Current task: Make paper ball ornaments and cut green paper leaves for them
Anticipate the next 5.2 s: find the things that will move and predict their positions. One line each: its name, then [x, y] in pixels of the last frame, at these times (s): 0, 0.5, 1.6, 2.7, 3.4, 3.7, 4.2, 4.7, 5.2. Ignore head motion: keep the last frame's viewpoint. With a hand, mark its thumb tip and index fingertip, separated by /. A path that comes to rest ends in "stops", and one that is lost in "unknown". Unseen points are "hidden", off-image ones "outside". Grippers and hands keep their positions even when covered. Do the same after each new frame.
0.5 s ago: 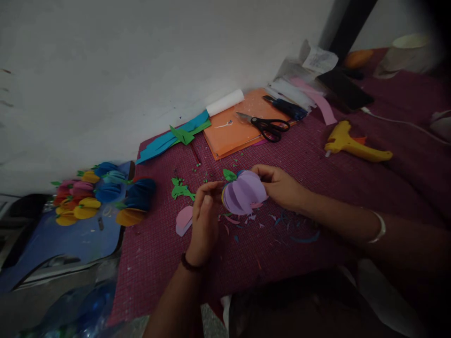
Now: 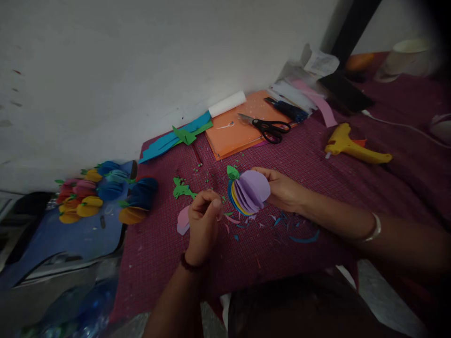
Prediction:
multicolored paper ball ornament: [248, 192] [243, 193] [237, 197] [238, 197] [239, 199] [241, 201] [245, 196] stops
left hand: [221, 200]/[219, 207] [238, 204]/[238, 202] [233, 206]/[227, 217] [238, 200]/[233, 207] [240, 205]/[230, 212] [251, 222]/[232, 206] [236, 201]/[223, 182] [247, 212]/[240, 213] [246, 209]/[241, 208]
right hand: [248, 188]/[250, 183] [245, 189]/[248, 181] [242, 204]/[240, 182] [247, 199]/[252, 198] [243, 205]/[247, 196] [245, 195]/[251, 194] [247, 190]/[254, 187] stops

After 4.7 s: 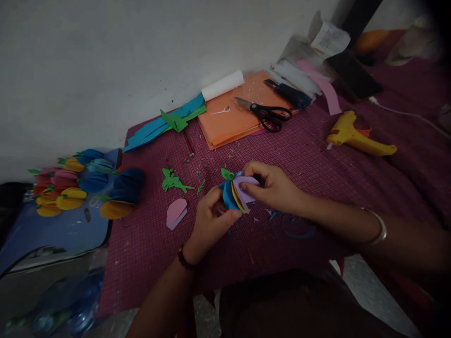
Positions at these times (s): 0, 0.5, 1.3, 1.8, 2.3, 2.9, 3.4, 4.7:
multicolored paper ball ornament: [238, 192] [238, 192] [232, 193] [230, 189] [230, 191] [232, 190] [232, 191] [224, 192]
left hand: [241, 211]/[233, 210] [240, 206]/[234, 205] [232, 198]/[220, 214] [228, 197]/[219, 210] [201, 194]/[227, 200] [242, 210]/[234, 211] [239, 207]/[231, 212] [225, 198]/[221, 209]
right hand: [242, 186]/[249, 186] [243, 186]/[248, 186] [236, 209]/[243, 197] [242, 189]/[244, 180] [245, 188]/[240, 195] [237, 207]/[243, 196] [236, 210]/[244, 196] [242, 191]/[241, 195]

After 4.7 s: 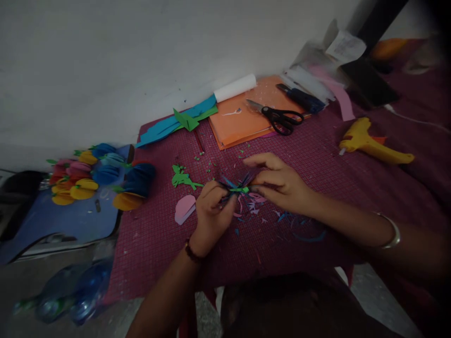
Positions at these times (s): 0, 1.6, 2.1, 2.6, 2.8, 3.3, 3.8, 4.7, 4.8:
multicolored paper ball ornament: [237, 188] [147, 151] stops
folded green paper strip: [186, 120] [186, 120] [186, 120] [185, 106] [208, 123] [258, 182] [254, 182] [245, 186] [242, 186]
left hand: [237, 195]/[232, 205] [141, 157]/[140, 158] [178, 122]/[173, 126] [190, 112]/[189, 113] [212, 139]/[212, 132] [248, 178]/[253, 181] [251, 181]/[264, 186] [237, 180]/[235, 188] [234, 178]/[233, 186]
right hand: [254, 189]/[253, 192] [259, 170]/[251, 170] [257, 174]/[250, 176] [259, 169]/[251, 168] [264, 155]/[257, 149] [258, 173]/[266, 174] [257, 183]/[258, 187] [252, 188]/[256, 192] [251, 194]/[257, 197]

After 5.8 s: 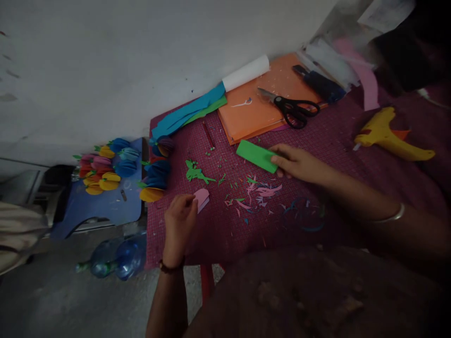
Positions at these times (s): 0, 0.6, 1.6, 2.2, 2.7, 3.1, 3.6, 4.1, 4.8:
pink paper cutout: [202, 197] [195, 188] [208, 188] [233, 189] [256, 189] [256, 185] [264, 188] [266, 193] [250, 176]
lavender paper cutout: [203, 205] [203, 205] [211, 190] [259, 184] [255, 190] [257, 187] [260, 184] [262, 180] [263, 170]
left hand: [196, 201]/[196, 198] [189, 197]/[194, 192] [213, 192]/[208, 172] [246, 173]/[265, 183] [250, 177]/[259, 182] [263, 190]/[255, 184] [258, 185]/[259, 186] [252, 180]/[260, 181] [242, 177]/[240, 181]
right hand: [270, 160]/[268, 158] [280, 149]/[275, 135] [266, 173]/[257, 169] [266, 174]/[267, 180] [263, 187]/[255, 186] [268, 178]/[265, 180] [266, 180]/[270, 188] [267, 181]/[273, 188] [267, 170]/[273, 178]

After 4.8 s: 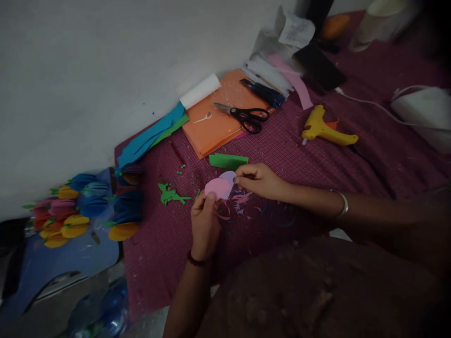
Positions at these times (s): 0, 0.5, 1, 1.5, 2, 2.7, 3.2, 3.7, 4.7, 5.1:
folded green paper strip: [228, 161] [228, 161] [228, 161] [228, 161] [228, 161] [228, 162] [227, 158] [206, 166] [154, 156] [154, 156]
pink paper cutout: [218, 189] [223, 186] [227, 190] [229, 185] [228, 188] [153, 243] stops
left hand: [212, 191]/[213, 194] [216, 192]/[222, 190] [218, 194]/[223, 204] [224, 194]/[222, 189] [226, 193]/[228, 189] [148, 249]/[146, 243] [221, 195]/[221, 190] [213, 167]/[217, 172] [218, 155]/[215, 156] [223, 212]/[230, 209]
right hand: [234, 179]/[241, 185] [234, 183]/[240, 189] [234, 179]/[236, 187] [234, 184]/[243, 188] [235, 183]/[233, 184] [244, 159]/[240, 161] [239, 160]/[243, 162] [238, 169]/[241, 164] [249, 158]/[243, 160] [310, 183]/[311, 187]

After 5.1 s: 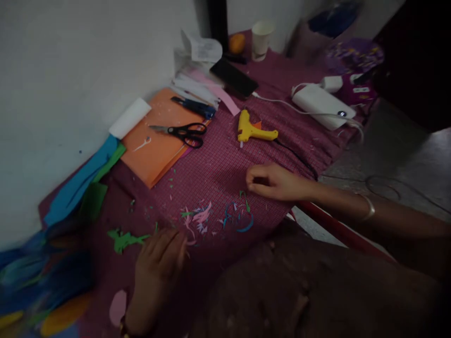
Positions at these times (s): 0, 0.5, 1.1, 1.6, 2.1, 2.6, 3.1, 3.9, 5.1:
pile of paper scraps: [198, 220] [198, 220] [205, 226] [199, 228] stops
left hand: [182, 244]/[188, 237] [240, 246]/[235, 223] [200, 237]/[199, 239] [177, 260]/[179, 241] [162, 235]/[164, 224] [154, 238]/[158, 239] [139, 226]/[144, 214] [163, 246]/[169, 242] [169, 218]/[172, 211]
right hand: [249, 187]/[250, 190] [249, 199]/[240, 197] [223, 206]/[219, 210] [240, 215]/[215, 213] [194, 213]/[184, 214] [180, 187]/[175, 184] [162, 199]/[158, 205] [189, 199]/[187, 202] [192, 189]/[189, 190]

